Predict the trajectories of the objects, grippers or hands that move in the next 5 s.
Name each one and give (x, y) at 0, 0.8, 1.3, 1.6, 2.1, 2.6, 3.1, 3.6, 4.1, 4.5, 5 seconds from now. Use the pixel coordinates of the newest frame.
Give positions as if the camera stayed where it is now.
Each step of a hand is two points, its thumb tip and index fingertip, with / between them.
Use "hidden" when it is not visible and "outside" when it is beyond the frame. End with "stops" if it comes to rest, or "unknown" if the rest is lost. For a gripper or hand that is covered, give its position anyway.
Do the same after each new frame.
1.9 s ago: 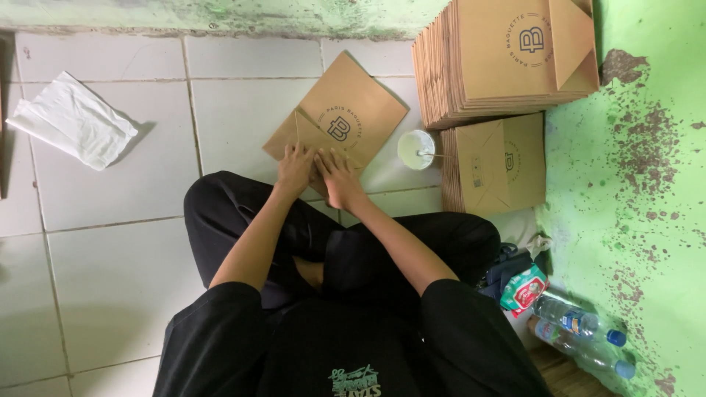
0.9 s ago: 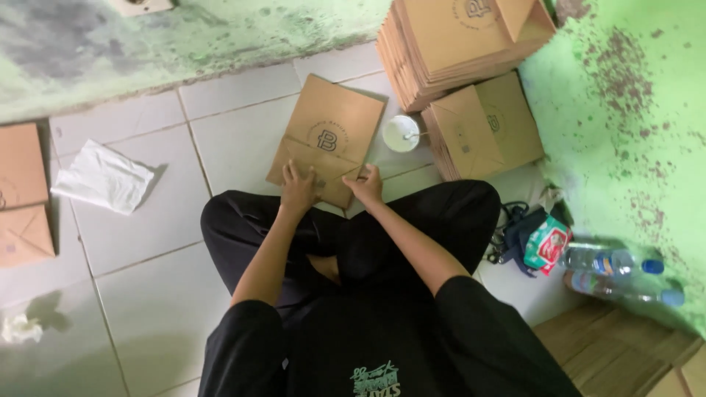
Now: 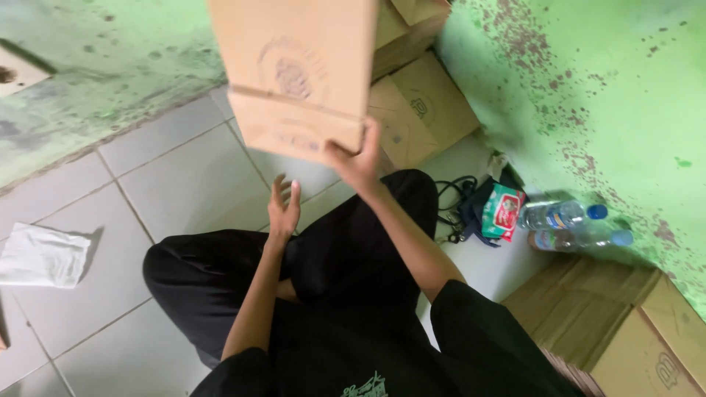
brown paper bag with logo: (296, 72) (415, 109) (417, 105) (417, 109) (419, 113) (421, 111) (416, 111) (416, 114) (416, 113) (422, 107) (421, 108)
left hand: (297, 180)/(283, 174) (378, 135)/(359, 118) (376, 109)/(356, 87) (376, 122)/(360, 95) (377, 123)/(367, 96) (378, 123)/(366, 83) (389, 115)/(393, 74) (406, 109)/(400, 81) (403, 112)/(394, 80) (394, 117)/(367, 92) (393, 130)/(355, 108)
right hand: (324, 143)/(352, 117) (419, 152)/(435, 142) (431, 140)/(457, 142) (430, 133)/(455, 133) (425, 149)/(449, 137) (426, 152)/(451, 140) (422, 146)/(445, 134) (428, 144)/(452, 141) (434, 128)/(456, 129) (437, 127)/(457, 141) (424, 131)/(455, 129)

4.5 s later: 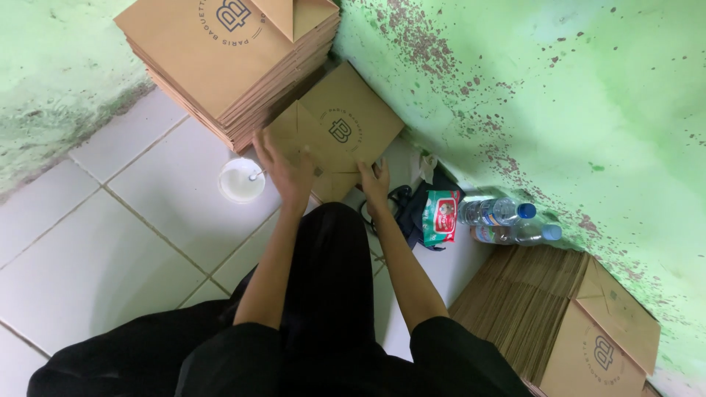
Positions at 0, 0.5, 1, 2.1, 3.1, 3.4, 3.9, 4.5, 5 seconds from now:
brown paper bag with logo: (228, 23) (228, 23) (228, 23) (228, 23) (182, 126) (101, 211) (107, 252) (132, 222) (133, 223)
left hand: (307, 149)/(267, 128) (312, 159)/(262, 142) (323, 167)/(289, 138) (316, 186)/(303, 155) (215, 182)/(234, 175) (147, 267)/(115, 275) (97, 284)/(73, 289) (153, 261)/(152, 270) (185, 282)/(154, 248)
right hand: (356, 155)/(383, 158) (342, 164)/(377, 150) (358, 159)/(380, 159) (350, 82)/(363, 72) (228, 181)/(239, 185) (165, 290)/(177, 295) (177, 268)/(180, 255) (200, 252)/(206, 246) (179, 249)/(161, 201)

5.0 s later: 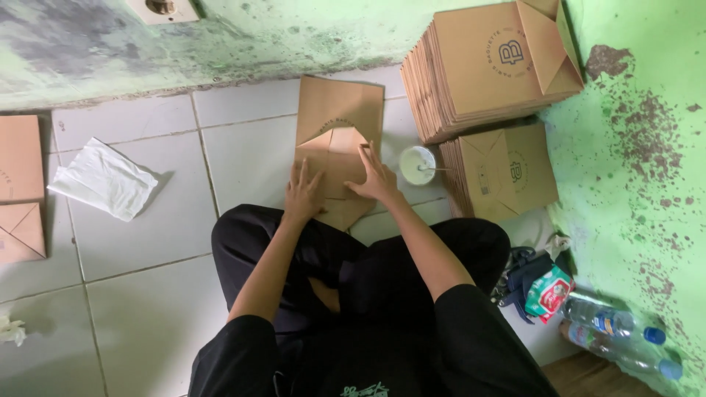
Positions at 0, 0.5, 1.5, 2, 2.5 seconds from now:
left hand: (323, 212)/(322, 173) (334, 196)/(317, 169) (333, 178)/(335, 169) (300, 184)/(300, 172) (313, 195)/(318, 180)
right hand: (346, 185)/(358, 143) (348, 183)/(358, 141) (379, 181)/(381, 184) (397, 179)/(398, 177) (391, 188)/(389, 185)

